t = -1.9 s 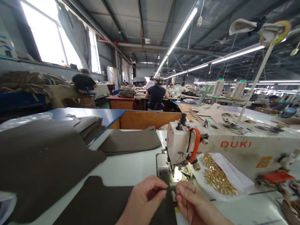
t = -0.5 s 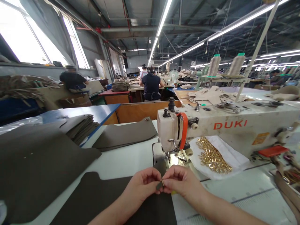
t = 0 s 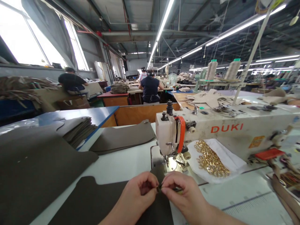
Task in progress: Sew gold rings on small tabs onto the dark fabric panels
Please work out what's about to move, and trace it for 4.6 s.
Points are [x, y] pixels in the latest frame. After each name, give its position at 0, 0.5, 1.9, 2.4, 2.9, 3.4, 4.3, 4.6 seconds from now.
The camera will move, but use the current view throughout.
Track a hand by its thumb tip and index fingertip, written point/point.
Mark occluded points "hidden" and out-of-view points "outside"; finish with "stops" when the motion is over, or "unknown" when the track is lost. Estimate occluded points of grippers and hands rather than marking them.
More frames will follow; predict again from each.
dark fabric panel: [112, 207] [112, 207] [114, 215] [115, 220] [117, 217] [116, 211] [116, 212] [117, 209]
small dark fabric tab: [159, 188] [161, 186] [166, 178] [168, 174] [171, 178] [171, 178] [168, 176] [168, 177]
gold ring: [157, 189] [159, 186] [161, 178] [164, 173] hidden hidden hidden hidden
left hand: [154, 193]/[154, 191] [159, 192]/[156, 186] [159, 185]/[163, 178] [165, 178]/[167, 183] [164, 177]/[167, 184] [164, 177]/[167, 183] stops
right hand: [164, 190]/[165, 197] [165, 189]/[166, 194] [167, 179]/[168, 180] [167, 177]/[169, 180] [178, 189]/[176, 194] [175, 207]/[175, 200] [171, 204]/[167, 195] [170, 206]/[167, 198]

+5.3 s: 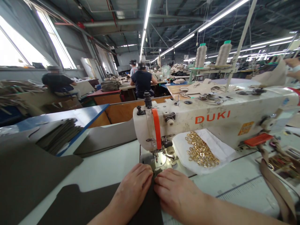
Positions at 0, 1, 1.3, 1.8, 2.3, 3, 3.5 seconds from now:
dark fabric panel: [103, 211] [111, 197] [112, 192] [113, 193] [111, 201] [113, 190] [113, 189]
small dark fabric tab: [156, 173] [158, 160] stops
left hand: [151, 173]/[155, 177] [153, 163]/[159, 168] [154, 159]/[159, 163] [154, 159]/[158, 163] [151, 166]/[158, 161] stops
right hand: [157, 202]/[155, 194] [162, 178]/[160, 175] [163, 175]/[160, 172] [162, 174]/[158, 171] [162, 179]/[158, 175] [161, 177]/[160, 176] [161, 176]/[159, 175]

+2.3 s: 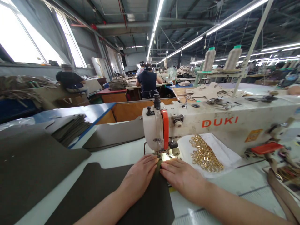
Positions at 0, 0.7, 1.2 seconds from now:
dark fabric panel: [116, 195] [118, 185] [119, 184]

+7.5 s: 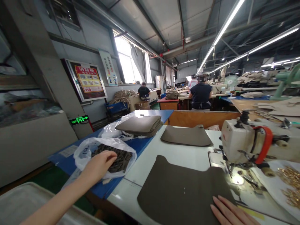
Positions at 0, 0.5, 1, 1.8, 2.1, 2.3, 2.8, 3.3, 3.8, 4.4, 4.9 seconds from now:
dark fabric panel: hidden [179, 189] [187, 177] [184, 177] stops
small dark fabric tab: hidden hidden [201, 162] [222, 168] [222, 168] [222, 167] [223, 171] [230, 178] [230, 177] [232, 179] [232, 183]
gold ring: hidden hidden hidden hidden hidden hidden hidden [243, 183] [232, 177] [233, 179] [234, 183]

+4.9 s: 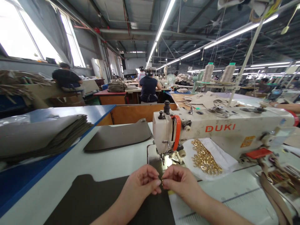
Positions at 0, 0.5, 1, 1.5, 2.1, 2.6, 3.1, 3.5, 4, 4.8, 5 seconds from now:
dark fabric panel: [112, 204] [112, 204] [112, 204] [112, 204] [112, 204] [112, 204] [112, 204] [108, 214] [109, 217] [111, 213] [111, 212]
small dark fabric tab: [161, 182] [158, 183] [157, 191] [159, 187] [161, 181] [161, 180] [164, 182] [161, 175] [163, 176] [164, 174] [163, 174]
gold ring: [162, 182] [162, 181] [161, 188] [159, 187] [160, 181] [158, 180] [159, 182] [157, 176] hidden hidden hidden
left hand: [163, 182]/[157, 178] [165, 181]/[161, 180] [162, 192]/[160, 188] [157, 193]/[156, 189] [161, 186]/[156, 181] [157, 184]/[154, 183] [156, 178]/[157, 175] [151, 187]/[156, 176] [159, 177]/[162, 183] stops
right hand: [161, 183]/[164, 181] [162, 181]/[163, 179] [163, 187]/[164, 186] [162, 193]/[164, 192] [164, 183]/[165, 189] [164, 183]/[163, 185] [168, 183]/[168, 187] [162, 177]/[163, 179] [162, 177]/[164, 180] [167, 181]/[167, 185] [167, 180]/[167, 185]

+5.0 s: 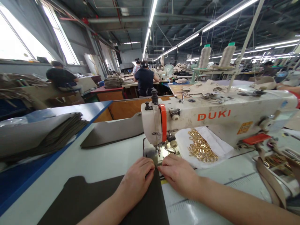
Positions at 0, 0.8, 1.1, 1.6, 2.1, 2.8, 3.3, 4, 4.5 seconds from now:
dark fabric panel: [107, 203] [109, 193] [109, 192] [107, 197] [112, 191] [121, 173] [119, 177] [118, 182] [118, 180]
small dark fabric tab: [157, 165] [159, 166] [159, 165] [156, 166] [158, 162] [159, 153] stops
left hand: [152, 168]/[156, 174] [152, 166]/[156, 173] [154, 166]/[157, 173] [153, 168]/[157, 173] [153, 163]/[160, 166] [156, 152]/[161, 155] [156, 153]/[161, 156] [152, 164]/[160, 158] [152, 162]/[159, 157]
right hand: [161, 171]/[162, 175] [158, 189]/[159, 188] [158, 189]/[157, 188] [159, 184]/[156, 181] [162, 179]/[159, 176] [164, 167]/[161, 165] [164, 167]/[160, 165] [163, 172]/[160, 169] [163, 169]/[160, 166]

